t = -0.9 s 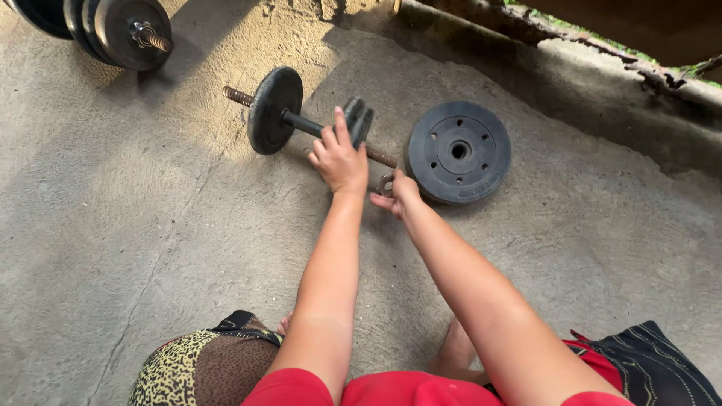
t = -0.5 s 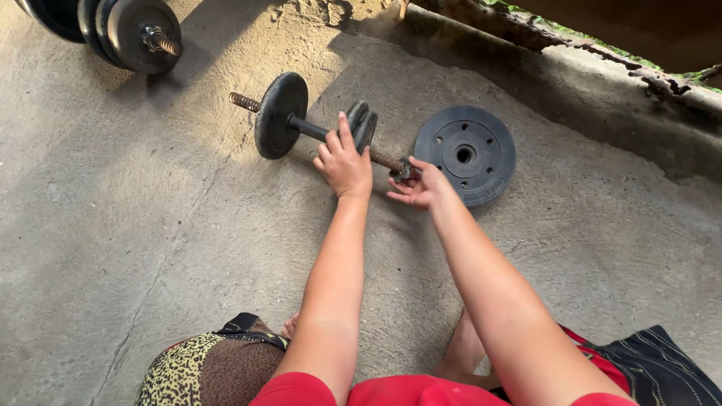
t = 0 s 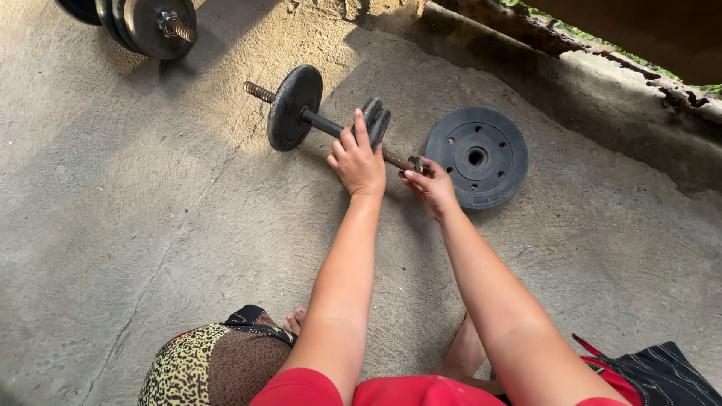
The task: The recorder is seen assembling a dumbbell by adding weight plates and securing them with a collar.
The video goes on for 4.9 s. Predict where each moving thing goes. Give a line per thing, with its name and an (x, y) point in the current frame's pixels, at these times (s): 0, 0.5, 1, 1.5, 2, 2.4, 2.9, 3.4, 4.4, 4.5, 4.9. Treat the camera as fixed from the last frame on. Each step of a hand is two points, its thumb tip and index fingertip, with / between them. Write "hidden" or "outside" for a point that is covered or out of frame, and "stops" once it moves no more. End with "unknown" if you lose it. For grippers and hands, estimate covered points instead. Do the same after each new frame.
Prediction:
metal star collar nut: (416, 166) (421, 166) (420, 165) (418, 168) (414, 166) (409, 163) stops
right hand: (409, 172)/(416, 158) (409, 177)/(422, 152) (409, 170)/(418, 154) (428, 148)/(418, 169) (440, 150)/(421, 172) (442, 146)/(421, 161) (430, 143)/(416, 153) (410, 154)/(406, 155) (401, 156)/(405, 153) (403, 155)/(402, 158) (408, 151)/(397, 162)

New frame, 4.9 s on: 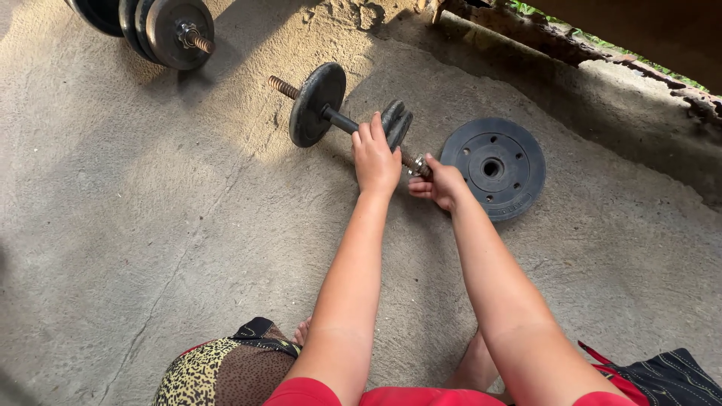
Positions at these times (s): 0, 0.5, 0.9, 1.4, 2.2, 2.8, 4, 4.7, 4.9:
right hand: (425, 154)/(413, 164) (419, 155)/(417, 154) (458, 135)/(439, 141) (475, 131)/(447, 136) (449, 141)/(425, 154) (439, 146)/(419, 165) (419, 185)/(426, 162) (423, 169)/(424, 160) (417, 182)/(428, 159)

